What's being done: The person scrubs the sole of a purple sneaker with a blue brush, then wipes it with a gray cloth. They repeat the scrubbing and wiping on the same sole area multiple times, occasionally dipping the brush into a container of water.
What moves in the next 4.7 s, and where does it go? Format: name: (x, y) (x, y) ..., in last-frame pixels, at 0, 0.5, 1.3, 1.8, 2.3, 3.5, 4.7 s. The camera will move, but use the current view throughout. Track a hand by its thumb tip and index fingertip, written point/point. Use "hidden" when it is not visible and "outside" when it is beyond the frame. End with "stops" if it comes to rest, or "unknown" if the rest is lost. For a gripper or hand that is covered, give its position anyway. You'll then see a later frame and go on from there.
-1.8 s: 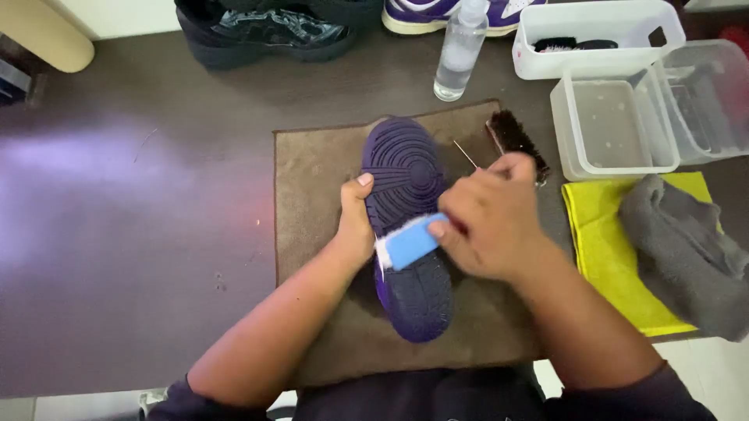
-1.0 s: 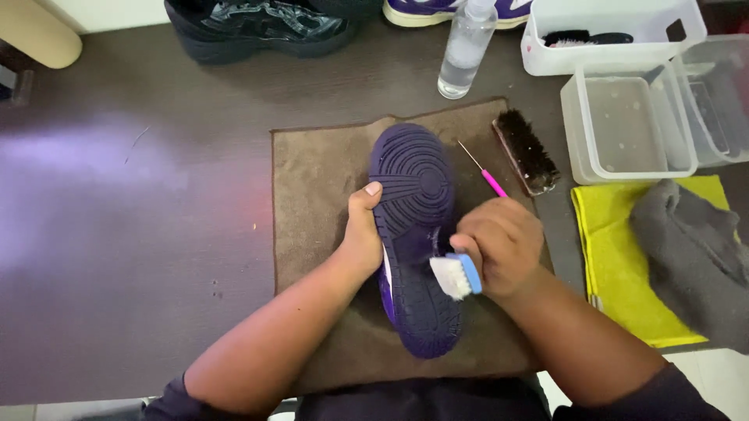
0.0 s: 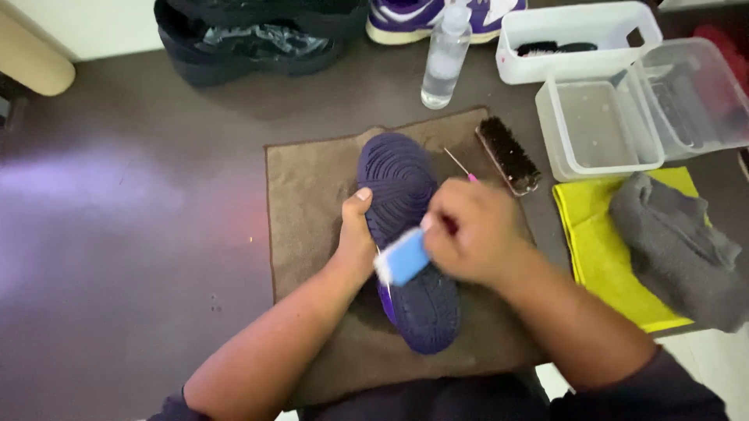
blue scrub brush with red handle: (417, 247) (445, 222) (416, 244) (449, 205) (434, 245) (424, 248) (425, 253)
left hand: (373, 189)/(395, 177) (380, 195)/(385, 181) (380, 194)/(389, 175) (377, 198)/(383, 178) (371, 203)/(380, 183) (376, 195)/(384, 171) (373, 203)/(378, 179)
right hand: (421, 216)/(438, 226) (447, 192)/(476, 201) (417, 211)/(447, 227) (461, 167)/(486, 186) (438, 213)/(462, 233) (428, 215)/(451, 235) (423, 217)/(452, 234)

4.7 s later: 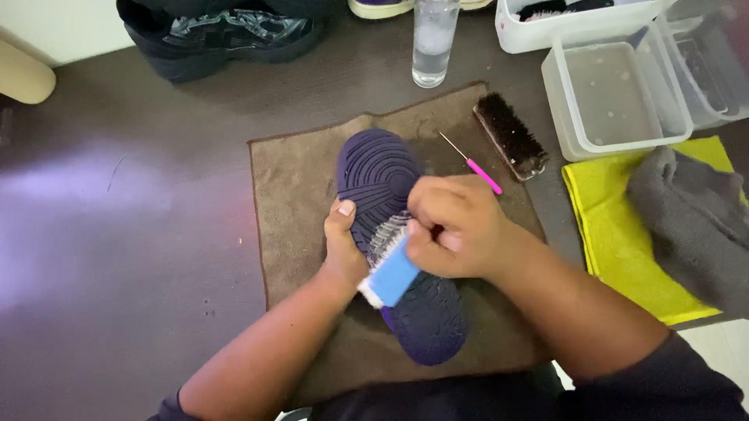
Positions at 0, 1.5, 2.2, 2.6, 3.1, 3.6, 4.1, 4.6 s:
blue scrub brush with red handle: (405, 260) (405, 251) (427, 229) (424, 213) (427, 239) (391, 256) (420, 219) (395, 257)
right hand: (400, 220)/(436, 236) (406, 207)/(442, 227) (425, 189)/(455, 208) (427, 176)/(456, 195) (430, 199)/(455, 218) (394, 211)/(427, 237) (425, 177)/(450, 196) (398, 213)/(424, 234)

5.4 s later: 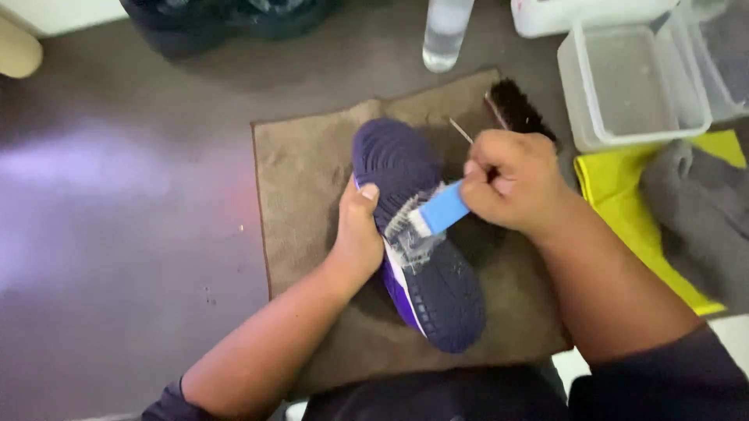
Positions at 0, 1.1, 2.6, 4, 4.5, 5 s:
blue scrub brush with red handle: (454, 200) (449, 202) (420, 247) (432, 237) (469, 186) (410, 265)
left hand: (372, 186)/(376, 155) (373, 184)/(375, 151) (363, 191)/(373, 166) (359, 193)/(365, 167) (366, 198)/(370, 173) (371, 196)/(375, 165)
right hand: (465, 165)/(483, 178) (459, 160)/(481, 179) (419, 211)/(456, 222) (427, 201)/(462, 204) (477, 149)/(504, 163) (398, 227)/(435, 236)

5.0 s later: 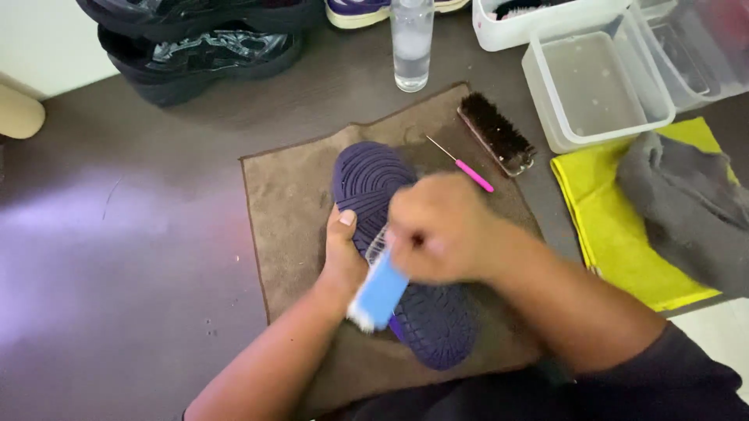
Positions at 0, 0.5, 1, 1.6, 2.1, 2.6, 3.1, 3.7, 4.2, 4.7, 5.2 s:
blue scrub brush with red handle: (390, 276) (430, 211) (428, 220) (465, 156) (428, 170) (381, 191) stops
gray cloth: (686, 210) (686, 210) (686, 210) (686, 210) (686, 210) (686, 210) (677, 190) (350, 260) (409, 233) (362, 231) (438, 196)
left hand: (355, 212)/(356, 182) (351, 206)/(355, 178) (351, 213)/(354, 188) (340, 213)/(346, 189) (339, 209)/(347, 187) (325, 220)/(346, 185) (331, 220)/(356, 183) (338, 208)/(370, 183) (343, 213)/(364, 177) (352, 208)/(361, 192) (341, 210)/(362, 181)
right hand: (375, 240)/(413, 245) (426, 179)/(455, 187) (425, 184)/(451, 193) (487, 125)/(488, 137) (458, 197)/(452, 184) (516, 217)/(520, 200) (648, 200)/(673, 168) (365, 285)/(329, 267) (420, 252)/(404, 239) (350, 249)/(380, 246) (467, 221)/(432, 194)

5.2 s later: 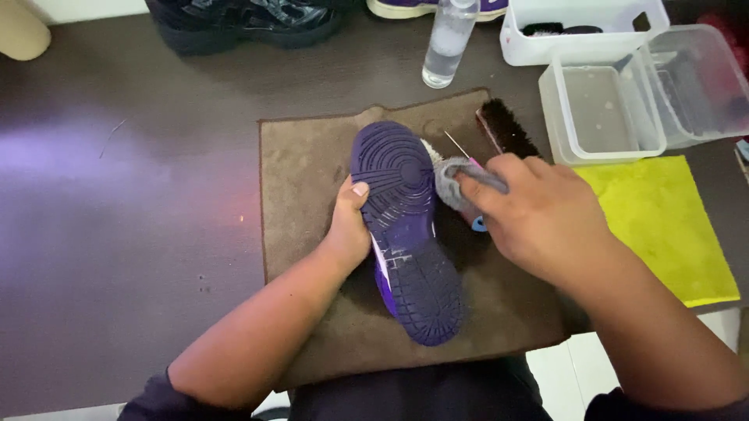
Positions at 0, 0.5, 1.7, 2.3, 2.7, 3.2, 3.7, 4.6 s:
purple sneaker: (405, 234) (405, 235) (406, 237) (402, 236) (401, 235) (396, 238) (410, 255) (411, 248)
blue scrub brush with red handle: (452, 191) (452, 191) (452, 191) (452, 191) (452, 191) (452, 191) (464, 172) (501, 143)
gray cloth: (462, 185) (400, 229) (381, 228) (591, 224) (652, 223) (652, 230) stops
left hand: (367, 185)/(388, 162) (365, 188)/(385, 164) (371, 184)/(384, 171) (360, 189)/(380, 169) (359, 189)/(384, 168) (351, 189)/(383, 167) (374, 196)/(400, 186) (378, 196)/(412, 189)
right hand: (489, 209)/(463, 179) (419, 244)/(390, 229) (397, 237)/(372, 236) (598, 255)/(584, 211) (633, 245)/(653, 207) (480, 225)/(491, 191) (471, 202)/(474, 170) (520, 167)/(524, 155)

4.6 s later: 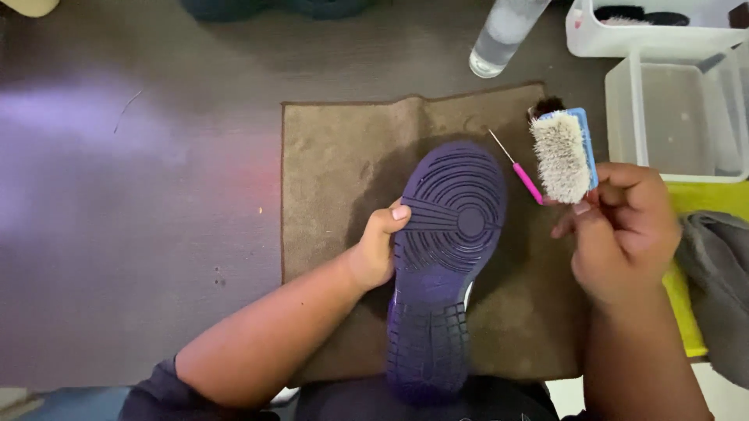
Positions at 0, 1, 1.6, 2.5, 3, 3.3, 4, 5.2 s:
blue scrub brush with red handle: (571, 178) (536, 159) (695, 163) outside outside outside outside outside
right hand: (581, 196)/(588, 183) (557, 201)/(555, 177) (663, 181)/(652, 161) (723, 133)/(743, 113) (730, 133)/outside outside outside (748, 185)/outside

